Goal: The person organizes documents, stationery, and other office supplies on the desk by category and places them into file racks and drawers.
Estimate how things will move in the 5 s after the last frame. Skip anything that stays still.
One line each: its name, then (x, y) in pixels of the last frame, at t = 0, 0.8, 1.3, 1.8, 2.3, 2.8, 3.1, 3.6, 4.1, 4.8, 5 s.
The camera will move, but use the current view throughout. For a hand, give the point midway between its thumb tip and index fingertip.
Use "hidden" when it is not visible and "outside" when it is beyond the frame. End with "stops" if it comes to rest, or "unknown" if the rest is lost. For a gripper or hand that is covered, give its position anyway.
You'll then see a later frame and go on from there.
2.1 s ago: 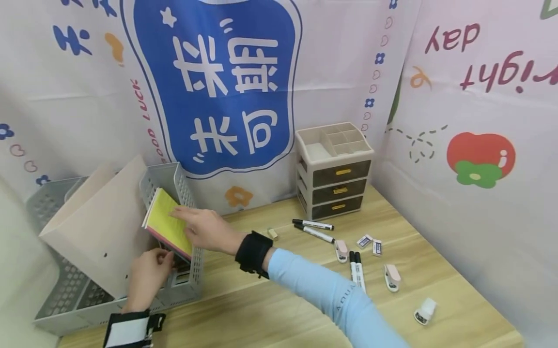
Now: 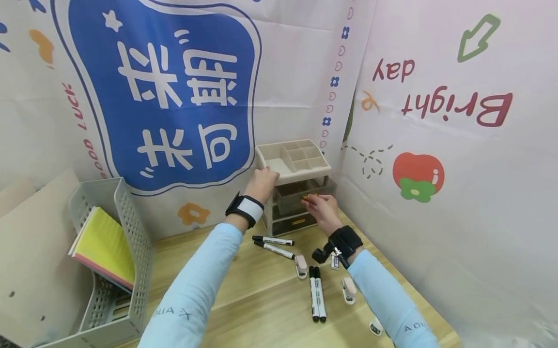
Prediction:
translucent gray drawer with yellow handle: (304, 195) (312, 205) stops
white eraser with blue label: (335, 261) (335, 261) (335, 261) (335, 261) (335, 261) (335, 261) (334, 260) (333, 260) (328, 241) (294, 200) (290, 207)
left hand: (265, 180) (265, 179) (265, 179) (266, 180) (267, 184) (281, 220) stops
right hand: (301, 196) (315, 212) (315, 212) (314, 212) (323, 219) (327, 248) (325, 257) (326, 255) (318, 237) (286, 196) (283, 204)

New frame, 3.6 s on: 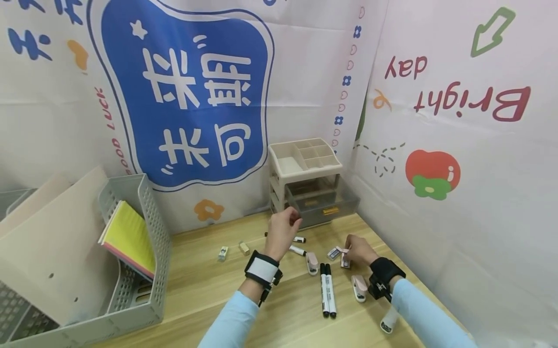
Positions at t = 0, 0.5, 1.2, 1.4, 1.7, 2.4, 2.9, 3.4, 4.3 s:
white eraser with blue label: (345, 259) (339, 238) (305, 197) (301, 204) (298, 210) (301, 216) stops
right hand: (339, 254) (329, 234) (298, 193) (295, 201) (294, 208) (300, 187) (340, 197) (334, 238) (324, 248)

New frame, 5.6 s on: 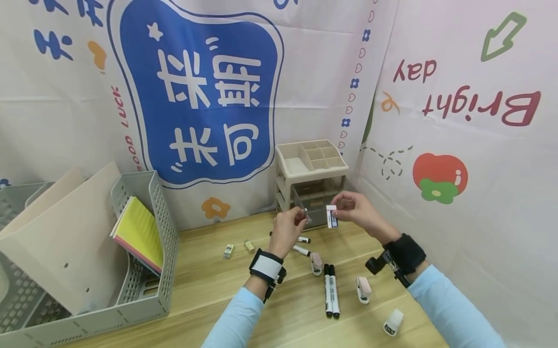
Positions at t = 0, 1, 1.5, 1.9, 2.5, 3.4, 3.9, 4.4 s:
white eraser with blue label: (332, 217) (310, 212) (308, 214) (307, 216) (307, 216) (307, 216) (307, 216) hidden
small yellow eraser: (249, 246) (249, 246) (249, 246) (249, 246) (249, 246) (245, 244) (247, 233) (272, 208)
left hand: (298, 218) (299, 218) (296, 221) (265, 238) (220, 253) (219, 257) (225, 250) (248, 243)
right hand: (324, 210) (307, 205) (302, 200) (282, 196) (244, 227) (239, 245) (239, 231) (263, 205)

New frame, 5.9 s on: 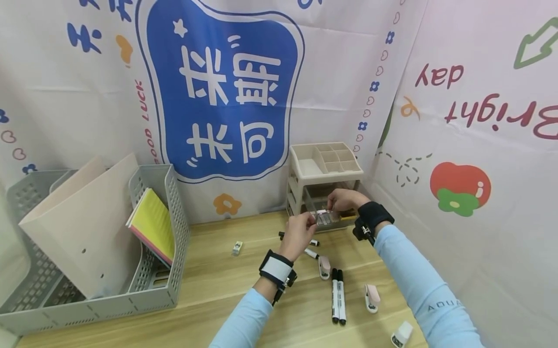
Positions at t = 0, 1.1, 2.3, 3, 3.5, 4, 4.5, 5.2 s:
small green and white eraser: (237, 247) hidden (236, 249) (250, 248) (264, 237) (287, 214) (330, 195) (340, 211)
left hand: (307, 224) (241, 240) (218, 248) (227, 250) (237, 247) (270, 235) (301, 220) (309, 219)
right hand: (323, 212) (267, 202) (231, 249) (240, 249) (251, 240) (276, 215) (319, 190) (332, 206)

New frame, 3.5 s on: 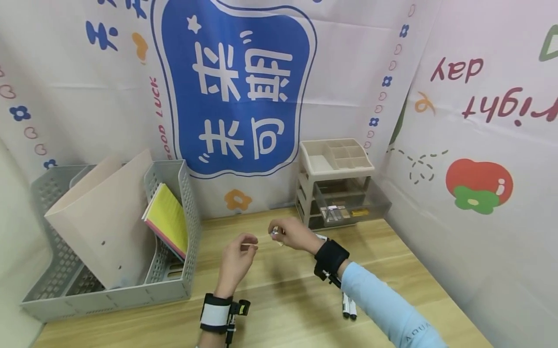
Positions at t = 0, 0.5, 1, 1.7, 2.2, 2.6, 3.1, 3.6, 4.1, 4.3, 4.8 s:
translucent gray drawer with yellow handle: (352, 203) (352, 203) (352, 203) (352, 203) (352, 203) (352, 203) (353, 203) (351, 200) (344, 192) (343, 189) (342, 187)
small green and white eraser: (276, 233) (299, 210) (343, 191) (351, 208) (348, 210) (347, 211) hidden hidden hidden hidden hidden
left hand: (249, 242) (281, 231) (313, 216) (321, 215) (322, 216) (314, 206) (309, 177) stops
right hand: (263, 235) (288, 210) (331, 186) (343, 203) (340, 205) (359, 195) (358, 211) (354, 208) (344, 193) (341, 186) (339, 183)

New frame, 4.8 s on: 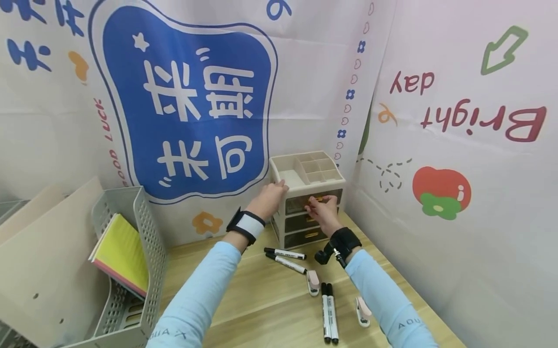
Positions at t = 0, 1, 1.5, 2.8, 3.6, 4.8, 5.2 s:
translucent gray drawer with yellow handle: (303, 221) (309, 220) (320, 230) stops
white marker with black cap: (332, 313) (332, 313) (332, 313) (332, 313) (334, 309) (322, 259) (314, 244)
left hand: (277, 193) (276, 193) (276, 193) (288, 246) (294, 252) stops
right hand: (311, 197) (307, 218) (324, 237) (323, 299) (326, 310) (311, 255) (304, 242)

